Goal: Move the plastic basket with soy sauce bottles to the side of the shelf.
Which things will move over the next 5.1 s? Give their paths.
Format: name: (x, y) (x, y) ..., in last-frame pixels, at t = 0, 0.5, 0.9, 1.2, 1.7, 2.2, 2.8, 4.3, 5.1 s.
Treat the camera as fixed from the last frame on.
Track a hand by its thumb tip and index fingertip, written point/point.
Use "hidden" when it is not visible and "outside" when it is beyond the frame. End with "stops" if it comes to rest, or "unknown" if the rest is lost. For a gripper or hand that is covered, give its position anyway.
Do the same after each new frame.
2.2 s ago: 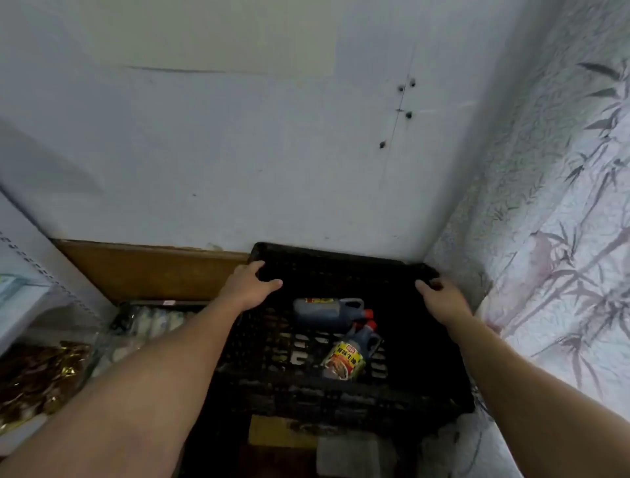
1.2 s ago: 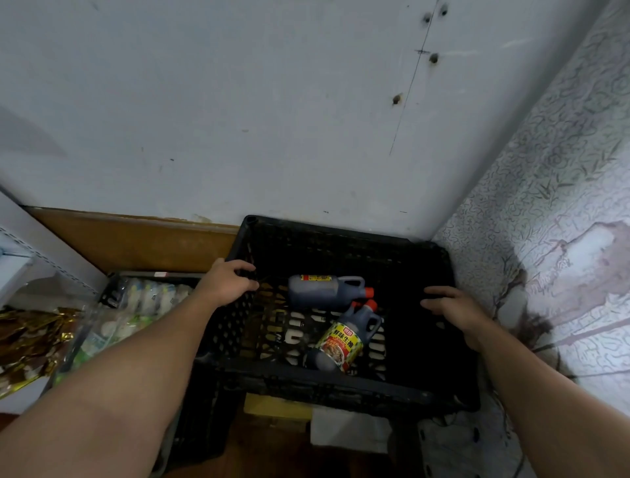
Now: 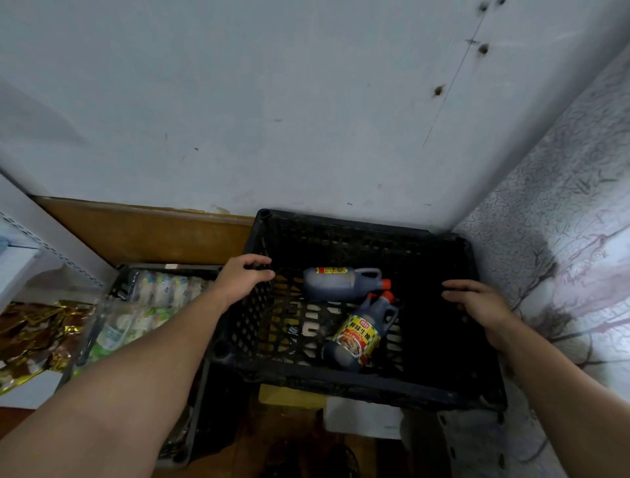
black plastic basket: (359, 315) (316, 348) (289, 436) outside outside outside hidden hidden hidden
large red-capped soy sauce bottle: (341, 283) (300, 314) (254, 404) outside outside outside hidden hidden hidden
large red-capped soy sauce bottle: (361, 333) (326, 370) (306, 455) outside outside outside hidden hidden hidden
left hand: (274, 268)/(274, 258) (216, 300)/(215, 286) (138, 435)/(130, 409) outside outside unknown
right hand: (442, 294)/(439, 283) (409, 308)/(411, 297) (376, 349)/(375, 334) (346, 436)/(345, 414) outside outside unknown

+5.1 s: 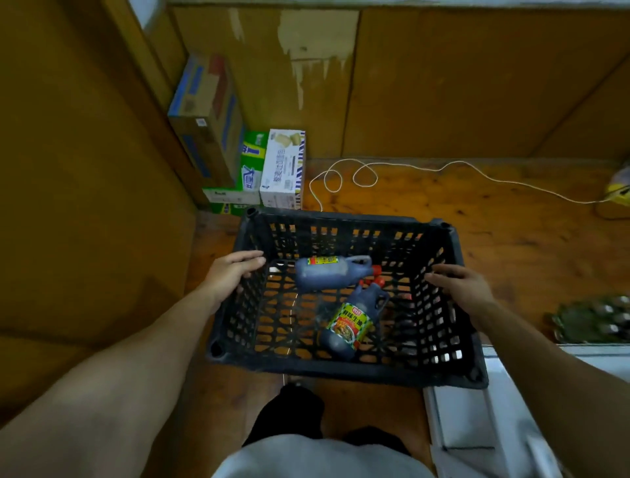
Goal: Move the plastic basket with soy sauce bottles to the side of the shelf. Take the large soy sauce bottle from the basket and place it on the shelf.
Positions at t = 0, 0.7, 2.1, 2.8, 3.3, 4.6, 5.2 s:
black plastic basket: (346, 299) (417, 175) (588, 171) (588, 227) (554, 256) (517, 300) (510, 303)
large red-capped soy sauce bottle: (332, 272) (417, 145) (617, 168) (624, 239) (582, 275) (537, 314) (527, 318)
large red-capped soy sauce bottle: (353, 319) (420, 179) (590, 162) (595, 220) (559, 254) (521, 295) (509, 298)
left hand: (263, 256)/(266, 251) (372, 117)/(373, 121) (628, 125)/(619, 133) outside (616, 258)/(606, 259) (571, 303)/(565, 302) (527, 303)/(538, 322)
right hand: (424, 273)/(430, 269) (485, 168)/(488, 169) (620, 202)/(622, 217) (578, 252)/(573, 264) (531, 271)/(529, 279) (490, 308)/(486, 314) (507, 298)/(494, 301)

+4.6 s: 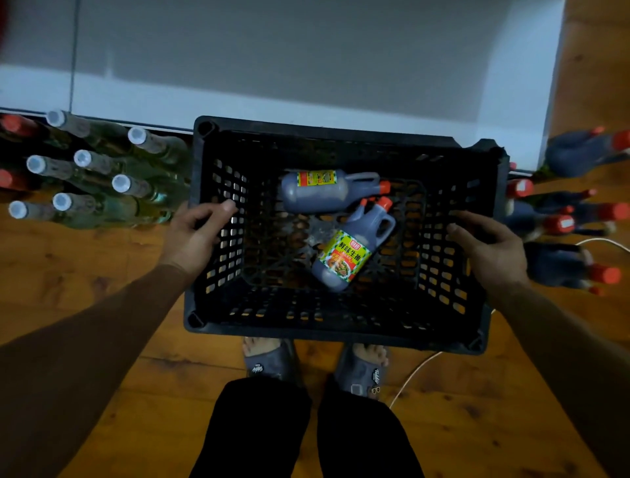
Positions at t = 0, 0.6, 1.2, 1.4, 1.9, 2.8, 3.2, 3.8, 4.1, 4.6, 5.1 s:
black plastic basket: (345, 237) (359, 138) stops
large red-capped soy sauce bottle: (328, 191) (331, 191) (335, 190) (333, 198) (319, 217) hidden hidden hidden hidden hidden hidden
large red-capped soy sauce bottle: (350, 247) (355, 245) (353, 245) (358, 246) (405, 249) hidden hidden hidden hidden hidden hidden
left hand: (232, 203)/(240, 212) (314, 228)/(306, 181) (325, 215)/(325, 164) (323, 225)/(312, 180) (343, 262)/(303, 224) unknown
right hand: (446, 223)/(452, 211) (375, 244)/(392, 242) (331, 236)/(342, 246) (336, 244)/(346, 249) (364, 266)/(394, 255) unknown

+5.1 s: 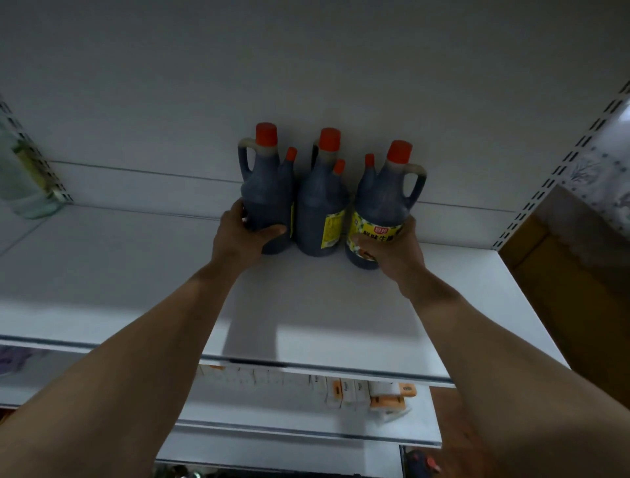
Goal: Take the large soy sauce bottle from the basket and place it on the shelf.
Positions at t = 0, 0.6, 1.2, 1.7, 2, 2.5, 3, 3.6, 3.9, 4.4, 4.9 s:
large red-capped soy sauce bottle: (380, 210) (368, 202) (363, 207) stops
left hand: (285, 226)/(258, 202) (291, 237)/(238, 219) (380, 353)/(352, 356) outside outside outside outside outside outside outside outside
right hand: (349, 237)/(384, 210) (351, 235)/(388, 205) (435, 284)/(441, 255) outside/(471, 455) outside outside outside outside outside outside outside

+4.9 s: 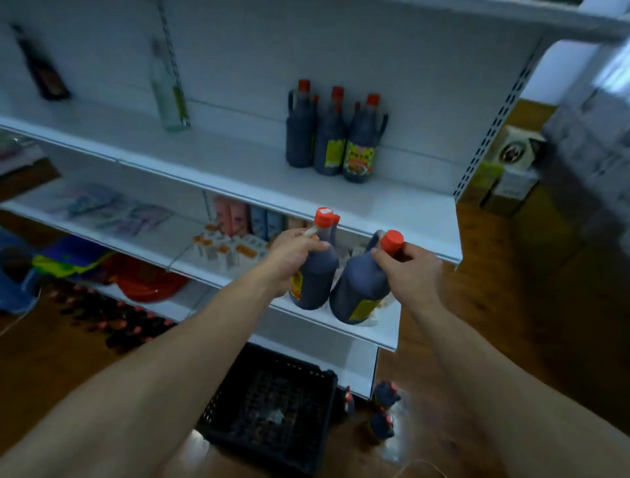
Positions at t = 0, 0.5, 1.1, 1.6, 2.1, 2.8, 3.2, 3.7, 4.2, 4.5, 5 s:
large red-capped soy sauce bottle: (314, 266) (332, 171) (348, 160) (345, 162) (344, 160) (348, 154) (346, 155) (295, 136) stops
large red-capped soy sauce bottle: (363, 284) (387, 185) (403, 170) (393, 171) (399, 170) (397, 151) (398, 147) stops
left hand: (328, 248)/(328, 240) (338, 137)/(340, 133) (352, 143)/(347, 133) (351, 156)/(329, 144) (351, 155)/(330, 144) (353, 162)/(333, 142) (353, 177)/(323, 142) (311, 159)/(278, 130) (305, 158)/(273, 127) (306, 164)/(279, 139) (315, 154)/(287, 149)
right hand: (374, 247)/(380, 255) (395, 131)/(401, 152) (411, 130)/(413, 146) (390, 151)/(401, 153) (387, 165)/(408, 157) (380, 156)/(410, 136) (381, 151)/(411, 134) (381, 153)/(413, 135) (380, 153)/(412, 136) (381, 153)/(412, 136) (389, 163)/(415, 150)

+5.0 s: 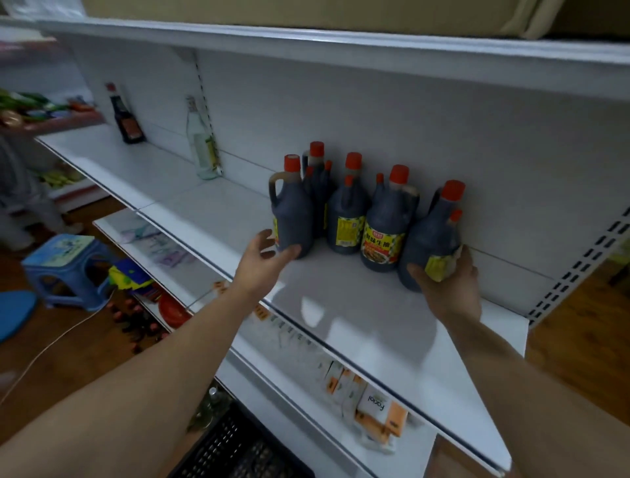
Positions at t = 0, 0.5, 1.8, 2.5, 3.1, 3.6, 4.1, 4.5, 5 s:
large red-capped soy sauce bottle: hidden outside outside outside outside outside outside (317, 330) (313, 272)
large red-capped soy sauce bottle: hidden hidden outside outside outside outside (360, 394) (389, 305) (383, 300)
left hand: (296, 245)/(272, 230) (299, 405)/(285, 376) outside outside outside outside (254, 352)/(217, 376) (314, 266)/(295, 277) (333, 266)/(310, 243)
right hand: (411, 264)/(460, 247) (372, 337)/(393, 317) outside outside outside outside (359, 348)/(394, 381) (390, 262)/(404, 282) (378, 285)/(409, 269)

